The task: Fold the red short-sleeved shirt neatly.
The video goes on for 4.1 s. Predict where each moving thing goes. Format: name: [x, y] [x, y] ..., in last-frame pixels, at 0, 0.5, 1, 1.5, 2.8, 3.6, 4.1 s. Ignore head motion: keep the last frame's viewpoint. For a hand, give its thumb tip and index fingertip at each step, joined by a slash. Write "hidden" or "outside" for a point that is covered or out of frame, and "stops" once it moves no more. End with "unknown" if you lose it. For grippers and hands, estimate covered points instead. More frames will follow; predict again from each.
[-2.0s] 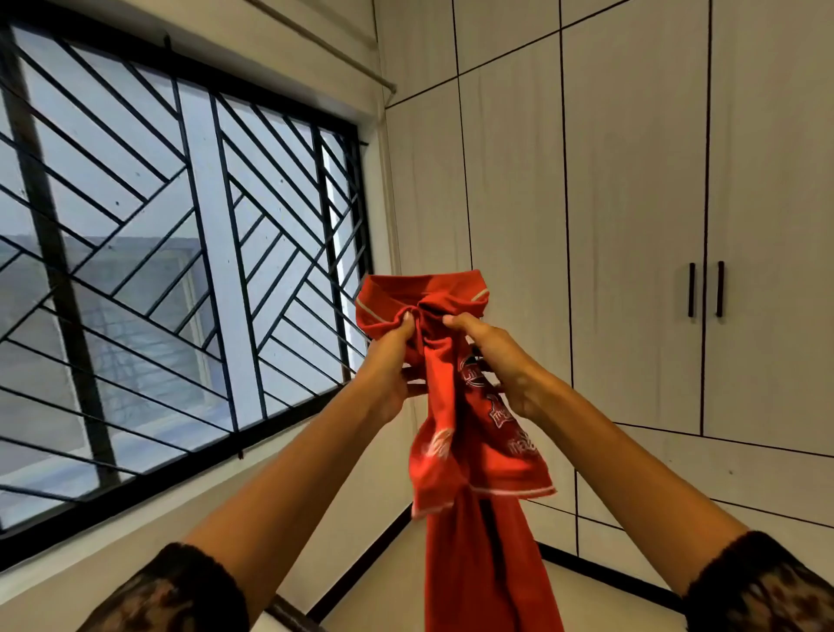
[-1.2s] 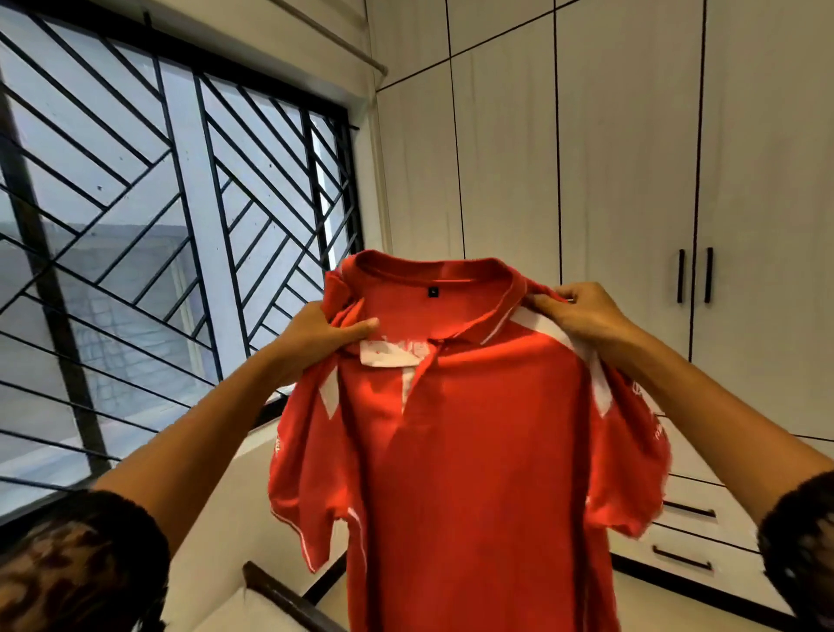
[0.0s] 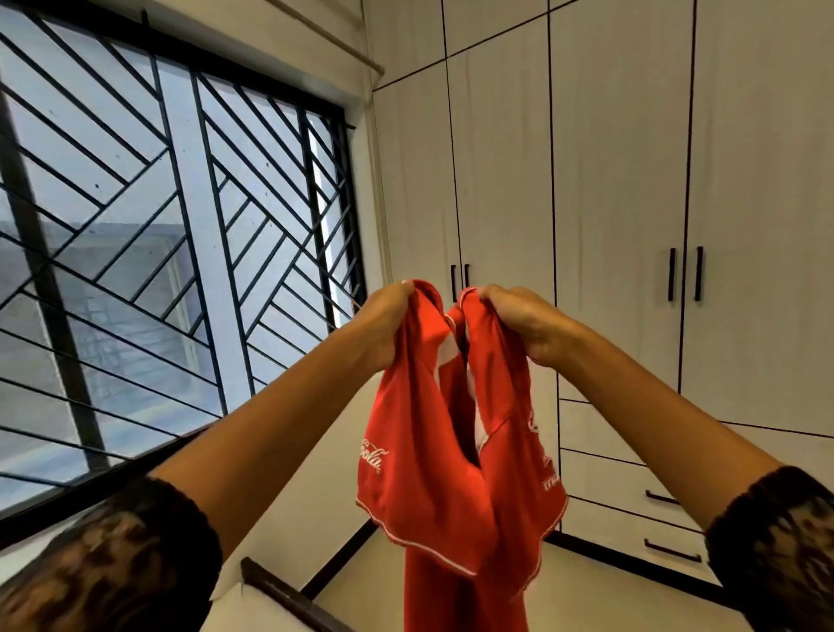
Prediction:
red short-sleeved polo shirt: [463, 489] [481, 496] [454, 511] [424, 488] [322, 517] [270, 560] outside
left hand: [416, 287]/[425, 301] [420, 261]/[430, 308] [468, 369]/[451, 338] [422, 290]/[411, 284] [266, 414]/[250, 370] [225, 434]/[219, 416] [148, 601]/[161, 594]
right hand: [476, 296]/[464, 318] [453, 314]/[455, 324] [443, 329]/[440, 340] [476, 420]/[476, 398] [468, 390]/[453, 376] [429, 464]/[412, 443] outside

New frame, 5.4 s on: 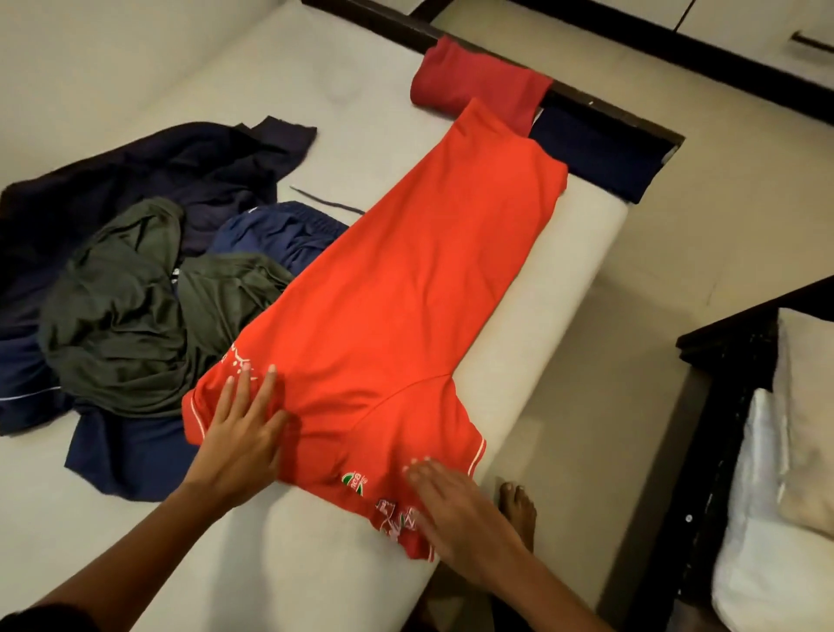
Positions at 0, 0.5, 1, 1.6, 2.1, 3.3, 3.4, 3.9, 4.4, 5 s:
red short-sleeved polo shirt: [397, 313] [403, 279] [415, 249] [423, 217] [425, 223] [446, 226] [444, 229] [438, 253] [417, 280] [408, 318]
left hand: [271, 444]/[268, 432] [476, 247]/[470, 238] [542, 229]/[524, 191] [503, 165]/[505, 172] [507, 147]/[522, 145] [551, 146]/[542, 122] [565, 154]/[560, 125] [575, 224]/[557, 192] [447, 317]/[461, 287] [378, 519]/[387, 458]
right hand: [409, 523]/[404, 473] [553, 230]/[553, 206] [548, 176]/[553, 154] [536, 140]/[532, 132] [576, 179]/[567, 173] [552, 196]/[541, 174] [566, 186]/[561, 161] [567, 187]/[549, 180] [553, 244]/[540, 222] [479, 435]/[435, 418]

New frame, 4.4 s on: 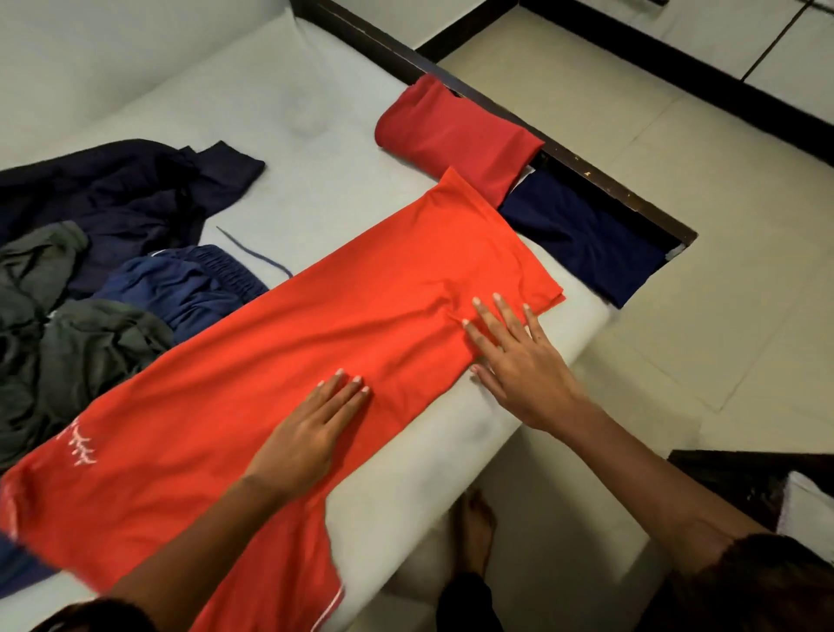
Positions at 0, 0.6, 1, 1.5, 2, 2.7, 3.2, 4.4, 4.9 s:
red short-sleeved polo shirt: [293, 384] [266, 435] [247, 447] [293, 379] [290, 378] [262, 396] [246, 404] [377, 329] [393, 294]
left hand: [323, 435]/[362, 390] outside/[204, 607] outside/[173, 625] [139, 462]/[146, 486] [112, 512]/[100, 563] [96, 518]/[50, 474] [40, 469]/outside [203, 383]/[234, 357] [303, 235]/[315, 222]
right hand: [476, 364]/[474, 326] [340, 585]/[292, 551] [301, 591]/[285, 558] [261, 412]/[284, 395] [273, 448]/[290, 430] [164, 581]/[162, 485] [100, 574]/[86, 523] [278, 484]/[282, 404] [404, 353]/[393, 322]

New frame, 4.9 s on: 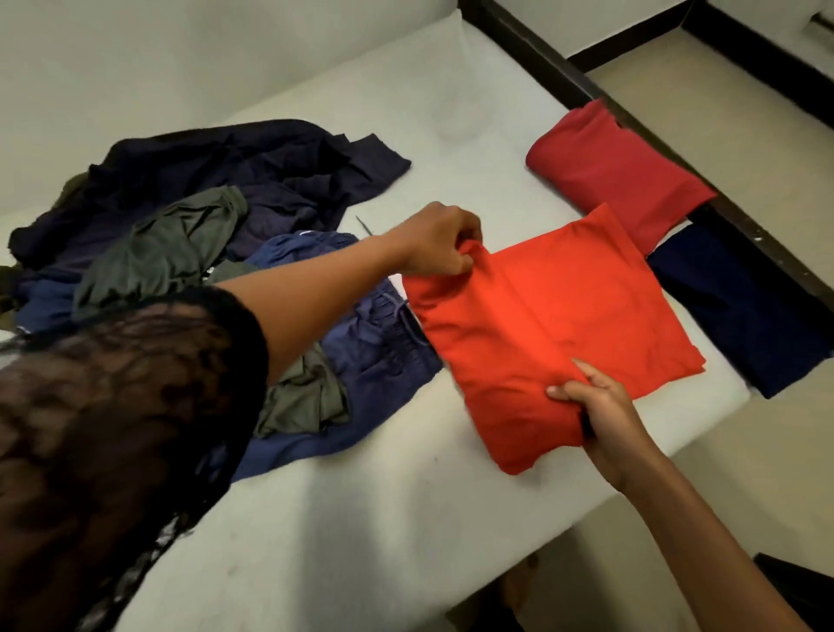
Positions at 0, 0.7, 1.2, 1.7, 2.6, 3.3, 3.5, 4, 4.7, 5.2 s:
red short-sleeved polo shirt: [547, 332] [567, 324] [572, 321] [556, 324] [563, 361] [572, 360] [603, 300] [701, 82] [631, 153] [631, 124]
left hand: [467, 253]/[477, 241] [535, 333]/[536, 311] [475, 357]/[508, 292] [485, 306]/[482, 295] [553, 340]/[572, 320] [535, 285]/[558, 289] [571, 218]/[600, 225] [675, 5]/outside [558, 165]/[601, 109] [340, 239]/[341, 172]
right hand: [545, 394]/[544, 361] [500, 348]/[537, 306] [495, 405]/[544, 346] [520, 378]/[515, 330] [504, 368]/[556, 346] [504, 414]/[571, 354] [616, 339]/[647, 260] [755, 94]/[744, 33] [604, 207]/[630, 131] [417, 257]/[410, 182]

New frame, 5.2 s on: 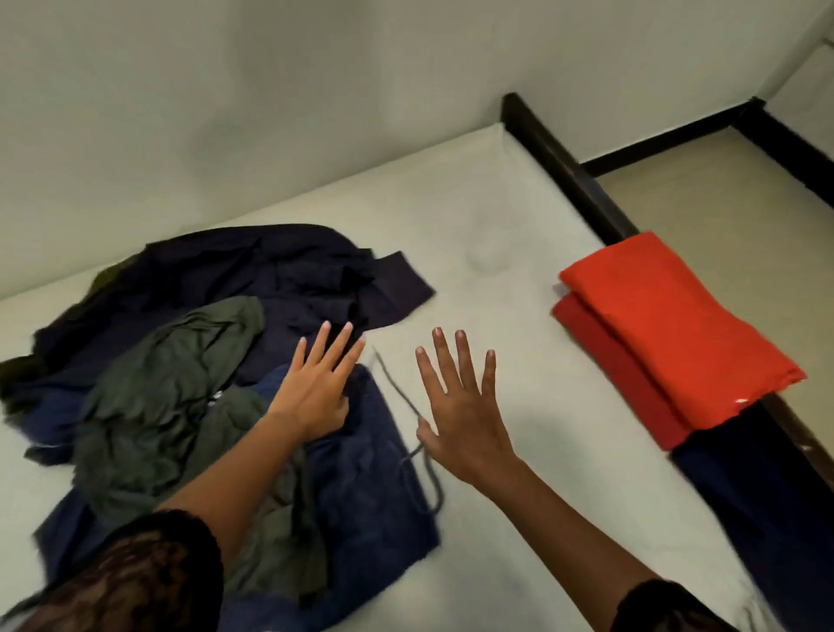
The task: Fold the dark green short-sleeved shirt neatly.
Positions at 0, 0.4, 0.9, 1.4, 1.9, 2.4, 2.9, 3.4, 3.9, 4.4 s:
dark green T-shirt: [189, 417] [189, 417] [150, 437] outside hidden hidden hidden hidden hidden hidden
left hand: [347, 394]/[357, 329] [277, 477]/[254, 410] [172, 393]/[179, 418] unknown
right hand: [423, 433]/[425, 353] [269, 509]/[291, 419] [218, 450]/[249, 402] unknown

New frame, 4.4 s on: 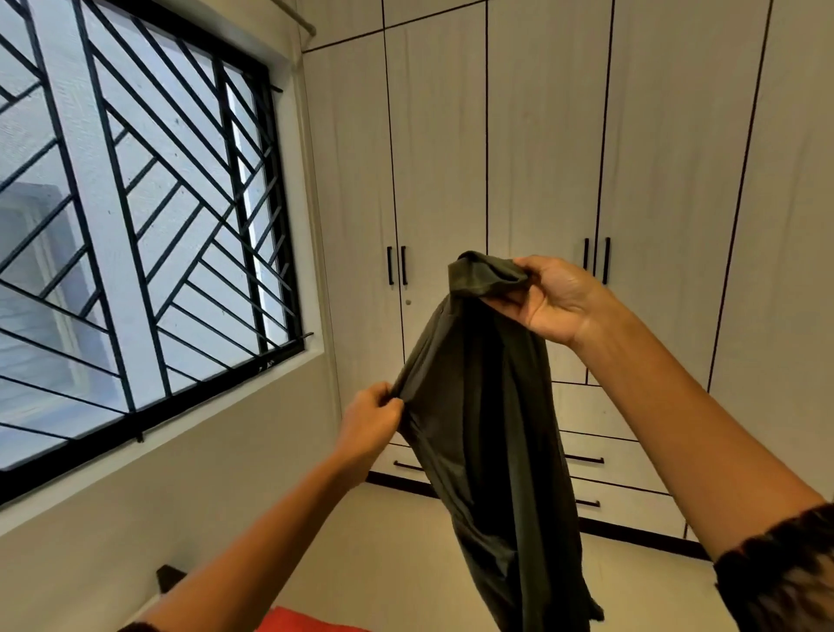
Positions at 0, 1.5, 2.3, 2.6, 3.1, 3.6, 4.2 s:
dark green T-shirt: [495, 443] [483, 479] [450, 491] [443, 493] [490, 483] [485, 455] [468, 438]
left hand: [401, 399]/[413, 400] [307, 245]/[302, 249] [412, 315]/[425, 327] [406, 235]/[442, 310] [492, 315]/[483, 282] [491, 264]/[463, 250] [474, 237]/[443, 238]
right hand: [505, 264]/[490, 261] [546, 354]/[537, 334] [440, 309]/[434, 327] [425, 312]/[425, 324] [478, 295]/[460, 299] [520, 439]/[521, 405] [544, 419]/[542, 398]

